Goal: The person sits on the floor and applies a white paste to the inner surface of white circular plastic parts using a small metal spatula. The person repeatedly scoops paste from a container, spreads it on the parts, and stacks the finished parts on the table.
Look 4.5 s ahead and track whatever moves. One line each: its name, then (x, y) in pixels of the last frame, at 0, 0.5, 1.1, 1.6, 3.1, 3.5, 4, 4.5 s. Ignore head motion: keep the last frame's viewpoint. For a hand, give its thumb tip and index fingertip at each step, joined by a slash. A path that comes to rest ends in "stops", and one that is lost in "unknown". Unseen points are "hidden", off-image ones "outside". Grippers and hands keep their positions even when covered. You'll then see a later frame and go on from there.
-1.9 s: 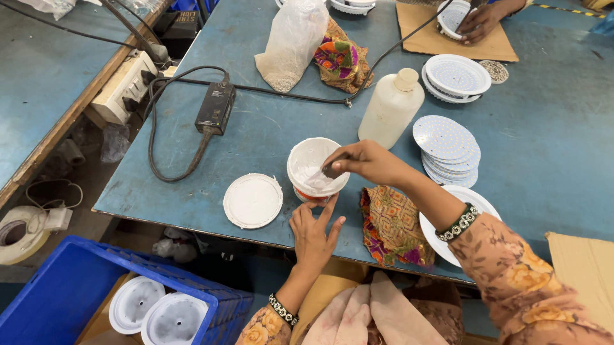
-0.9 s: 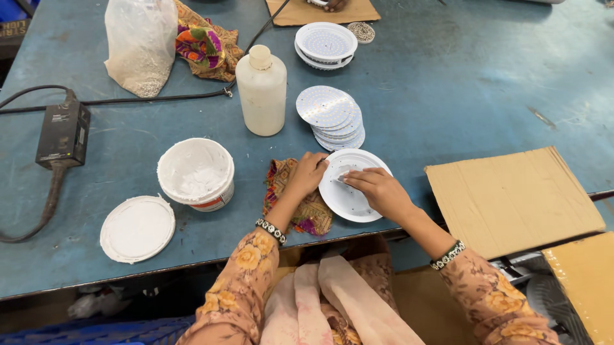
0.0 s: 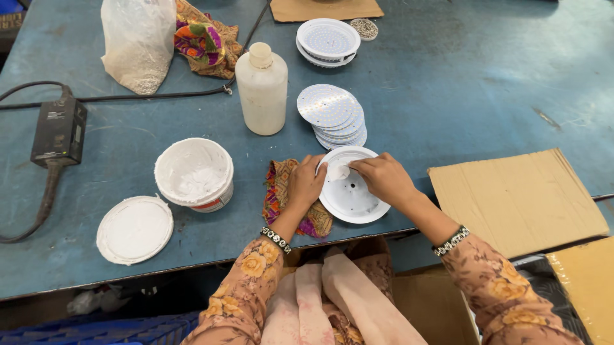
small metal spatula: (345, 171) (345, 168) (351, 166) (367, 191) (362, 185) (359, 178) (333, 195) (350, 167)
right hand: (363, 174)/(350, 165) (362, 176)/(345, 167) (372, 172)/(356, 165) (381, 200)/(365, 190) (381, 192)/(362, 183) (371, 181)/(362, 175) (350, 207)/(332, 199) (363, 173)/(351, 168)

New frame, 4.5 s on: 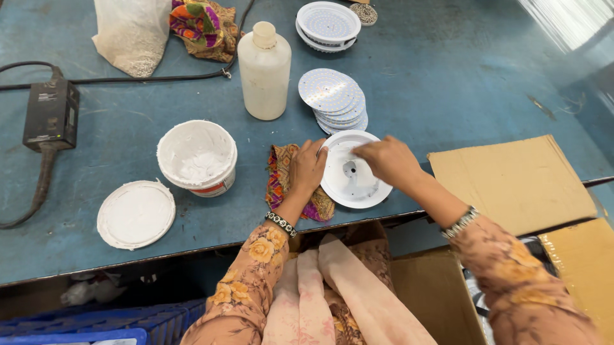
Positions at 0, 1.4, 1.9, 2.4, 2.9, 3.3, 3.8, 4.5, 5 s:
small metal spatula: (354, 153) (387, 171) (351, 161) (345, 173) (327, 175) (352, 164) (359, 194) (363, 184) (359, 197)
left hand: (326, 148)/(326, 141) (343, 138)/(336, 131) (326, 155)/(326, 147) (323, 152)/(325, 148) stops
right hand: (367, 159)/(355, 155) (394, 174)/(392, 164) (359, 176)/(351, 163) (360, 185)/(349, 173) (342, 189)/(328, 175) (368, 177)/(352, 167) (376, 204)/(360, 192) (377, 194)/(363, 183) (371, 202)/(360, 193)

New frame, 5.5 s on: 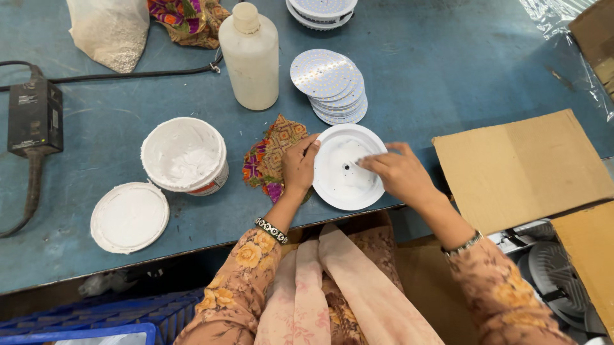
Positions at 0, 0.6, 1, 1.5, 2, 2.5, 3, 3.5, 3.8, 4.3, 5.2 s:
small metal spatula: (361, 162) (380, 172) (377, 171) (392, 155) (184, 145) (181, 157) (171, 136) (188, 154) (204, 127) (228, 142) (277, 200)
flat round LED board: (320, 73) (332, 78) (328, 82) (306, 145) (193, 239) (186, 228) (186, 229) (186, 233) (188, 231) (196, 232) (234, 228)
left hand: (316, 142)/(319, 137) (350, 108)/(336, 77) (348, 106)/(330, 57) (275, 146)/(310, 116) (156, 246)/(212, 205) (158, 232)/(214, 194) (157, 233)/(213, 193) (155, 236)/(208, 196) (154, 238)/(207, 195) (160, 235)/(221, 194) (271, 274)/(237, 180)
right hand: (379, 169)/(362, 163) (389, 171)/(383, 164) (389, 166)/(383, 162) (404, 153)/(398, 145) (195, 139)/(186, 135) (190, 157)/(185, 161) (171, 139)/(168, 139) (189, 151)/(184, 151) (199, 120)/(192, 121) (239, 133)/(231, 131) (283, 202)/(274, 187)

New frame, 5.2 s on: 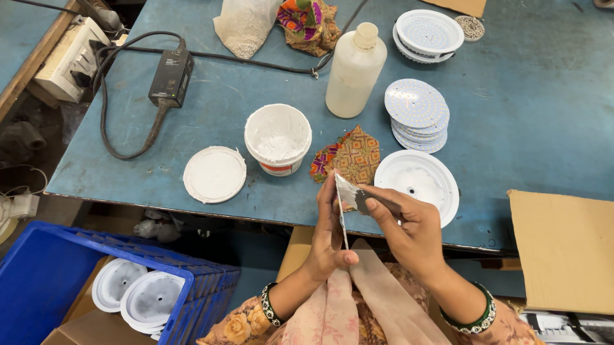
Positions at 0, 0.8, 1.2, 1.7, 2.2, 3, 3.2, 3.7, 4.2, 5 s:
small metal spatula: (363, 200) (342, 203) (330, 210) (335, 224) (348, 231) (334, 220) (346, 218) (364, 215) (359, 186) (359, 201)
flat round LED board: (342, 209) (333, 207) (331, 204) (330, 203) (325, 198) (330, 195) (333, 194) (332, 193) (345, 204) (342, 200)
left hand: (350, 261)/(328, 173) (316, 218)/(324, 176) (300, 202)/(338, 183) (290, 191)/(337, 180) (285, 186)/(332, 173) (287, 184)/(340, 170) (287, 180)/(340, 168) (298, 194)/(333, 161) (323, 207)/(346, 160) (315, 189)/(346, 155)
right hand: (370, 204)/(362, 189) (353, 221)/(347, 200) (351, 234)/(340, 214) (361, 247)/(345, 231) (368, 252)/(359, 239) (363, 235)/(349, 227) (374, 234)/(361, 224) (396, 226)/(384, 214) (381, 210)/(369, 195) (380, 218)/(373, 206)

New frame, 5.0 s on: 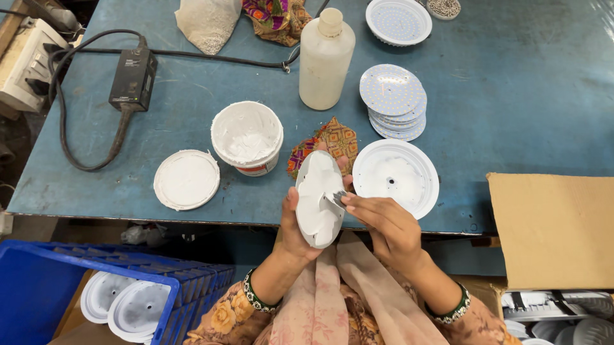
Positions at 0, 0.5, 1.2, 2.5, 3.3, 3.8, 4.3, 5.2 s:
small metal spatula: (337, 198) (344, 175) (339, 192) (329, 195) (351, 235) (382, 218) (491, 216) (542, 222)
white round plastic housing: (394, 180) (394, 180) (394, 180) (394, 180) (394, 180) (394, 180) (402, 184) (454, 159)
flat round LED board: (319, 198) (327, 201) (323, 182) (324, 189) (330, 178) (355, 168) (411, 183) (457, 157)
left hand: (288, 191)/(322, 150) (299, 196)/(326, 152) (299, 169)/(318, 133) (302, 183)/(316, 137) (307, 167)/(318, 131) (339, 154)/(347, 127) (428, 203)/(428, 152) (422, 188)/(434, 184)
right hand: (360, 214)/(351, 203) (364, 195)/(356, 179) (362, 204)/(354, 191) (359, 211)/(347, 198) (385, 240)/(375, 231) (413, 229)/(406, 219) (513, 226)/(512, 214) (548, 230)/(550, 221)

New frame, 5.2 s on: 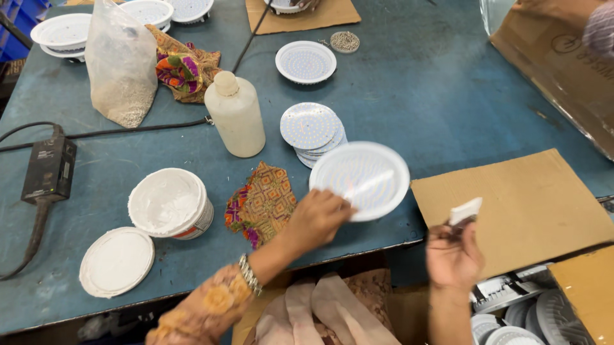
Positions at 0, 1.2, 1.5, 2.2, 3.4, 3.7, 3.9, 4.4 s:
small metal spatula: (463, 217) (341, 191) (163, 210) (176, 218) (111, 274) (118, 281) stops
white round plastic housing: (360, 180) (263, 73) stops
flat round LED board: (360, 179) (263, 73) stops
colorful patterned cloth: (261, 202) (261, 202) (261, 202) (261, 202) (261, 202) (261, 202) (246, 203) (281, 231)
left hand: (341, 214)/(350, 208) (260, 241)/(259, 226) (188, 286)/(185, 271) (186, 282)/(184, 268) (222, 310)/(227, 296) (208, 301)/(217, 285) (165, 285)/(202, 263) (258, 279)/(259, 232)
right hand: (467, 225)/(466, 216) (346, 195)/(342, 184) (190, 228)/(165, 221) (195, 240)/(169, 235) (123, 292)/(94, 288) (162, 280)/(144, 266) (243, 230)/(233, 209) (285, 229)/(279, 216)

